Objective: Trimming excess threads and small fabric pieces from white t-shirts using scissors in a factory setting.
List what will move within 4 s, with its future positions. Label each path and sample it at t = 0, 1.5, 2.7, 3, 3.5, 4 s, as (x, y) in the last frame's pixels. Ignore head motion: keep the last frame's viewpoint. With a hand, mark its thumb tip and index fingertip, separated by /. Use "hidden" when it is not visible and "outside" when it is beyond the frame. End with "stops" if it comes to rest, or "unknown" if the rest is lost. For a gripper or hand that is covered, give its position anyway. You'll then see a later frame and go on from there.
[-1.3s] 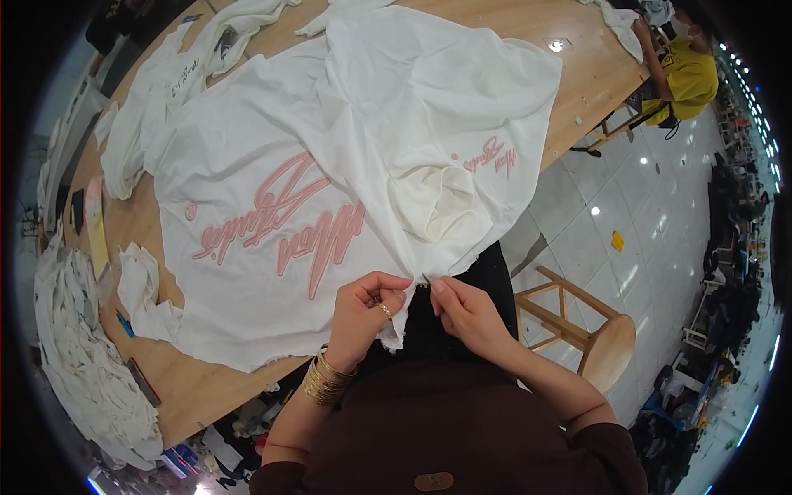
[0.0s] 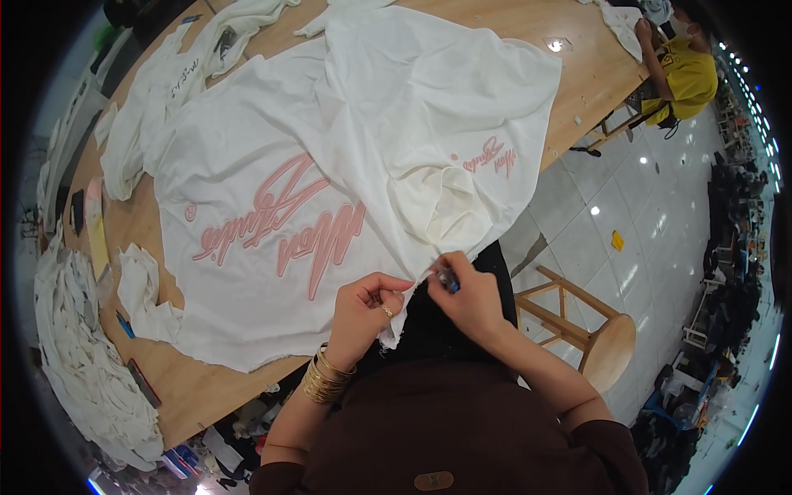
blue-handled thread snips: (448, 280) (442, 315) (448, 319) (453, 308) (447, 320) (444, 318)
left hand: (401, 297)/(409, 285) (409, 288)/(404, 284) (420, 292)/(418, 283) stops
right hand: (429, 280)/(442, 265) (444, 283)/(426, 323) (450, 286)/(438, 323) (453, 278)/(438, 315) (448, 290)/(438, 327) (442, 289)/(435, 320)

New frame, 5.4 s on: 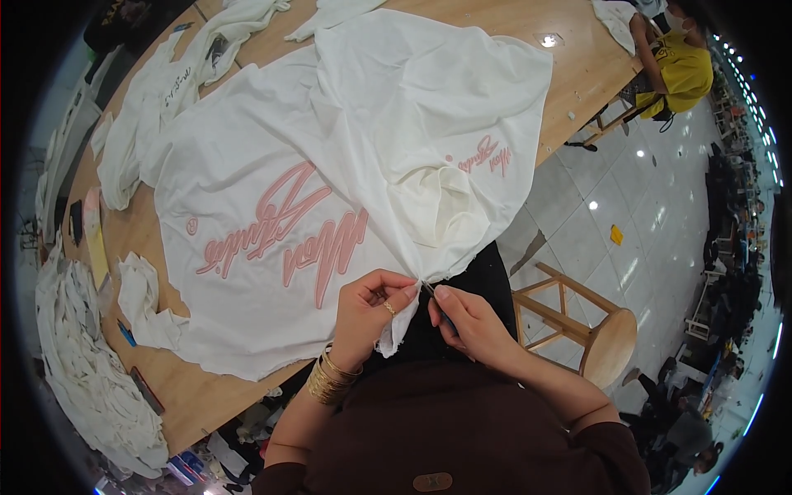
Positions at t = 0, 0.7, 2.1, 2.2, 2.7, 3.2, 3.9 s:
right hand: (440, 288)/(441, 324) (434, 290)/(441, 320) (442, 286)/(440, 327) (442, 286)/(440, 326) (443, 288)/(444, 322) (437, 293)/(442, 327) (431, 302)/(442, 310)

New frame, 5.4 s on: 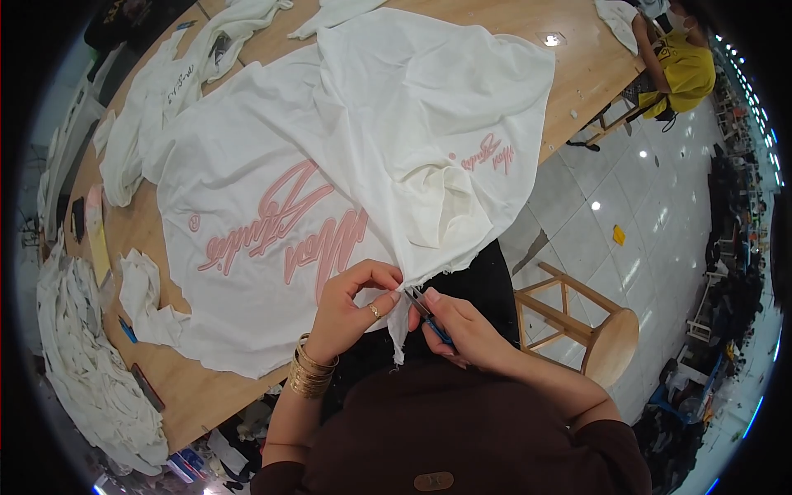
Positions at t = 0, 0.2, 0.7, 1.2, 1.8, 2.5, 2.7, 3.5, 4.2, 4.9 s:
blue-handled thread snips: (432, 322) (433, 321) (443, 320) (446, 320) (450, 315) (450, 313) (447, 323) stops
left hand: (395, 296)/(393, 288) (398, 294)/(396, 287) (414, 292)/(412, 285) (415, 293)/(414, 286) (416, 297)/(414, 290) (415, 299)/(413, 291) (414, 299)/(411, 291) (412, 300)/(407, 293) stops
right hand: (433, 289)/(417, 328) (436, 287)/(417, 325) (448, 279)/(427, 313) (448, 287)/(432, 324) (451, 281)/(437, 318) (451, 278)/(438, 315) (447, 289)/(436, 327) stops

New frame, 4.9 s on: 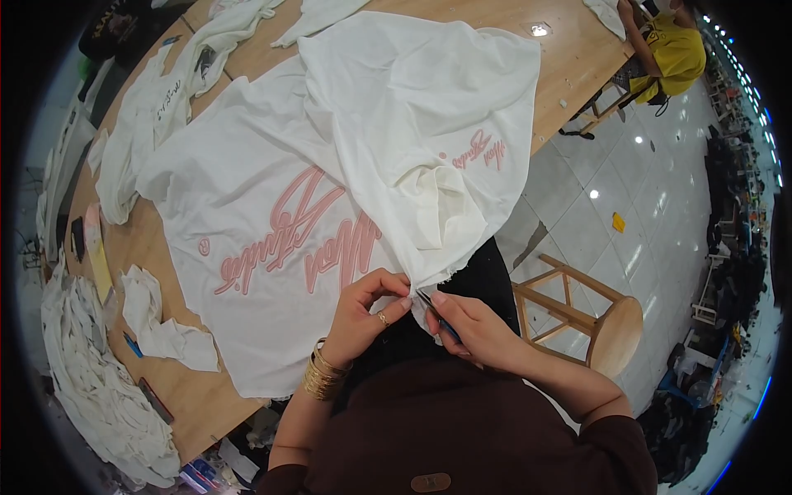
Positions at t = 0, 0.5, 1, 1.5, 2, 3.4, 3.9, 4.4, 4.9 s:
blue-handled thread snips: (443, 323) (441, 321) (461, 287) (452, 287) (456, 274) (433, 306) (436, 319) stops
left hand: (407, 304)/(403, 296) (407, 304)/(404, 295) (408, 298)/(405, 293) (414, 287)/(410, 287) (405, 295)/(401, 292) stops
right hand: (439, 292)/(436, 330) (435, 289)/(433, 327) (438, 290)/(445, 275) (431, 291)/(440, 269) (443, 284)/(446, 273) (425, 293)/(428, 307) (431, 287)/(426, 322) stops

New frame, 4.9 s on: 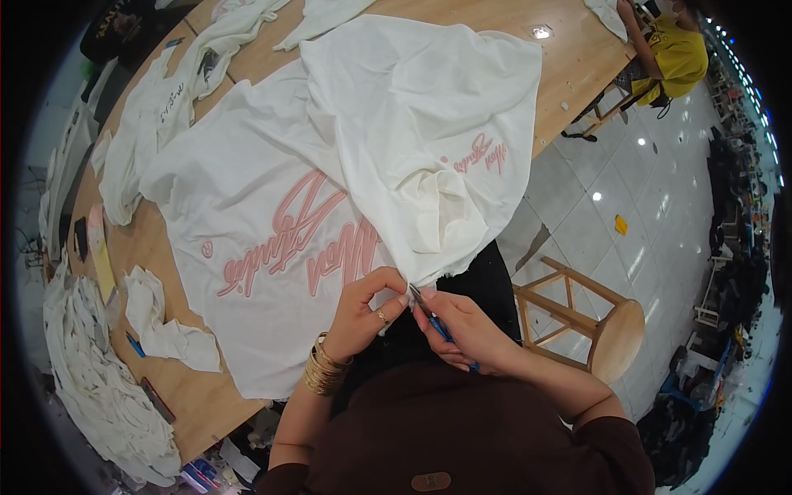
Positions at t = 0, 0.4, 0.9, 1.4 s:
blue-handled thread snips: (436, 321) (433, 321) (437, 321) (456, 290)
right hand: (429, 290)/(426, 328) (428, 290)/(425, 326) (430, 288)/(428, 328) (432, 286)/(444, 272)

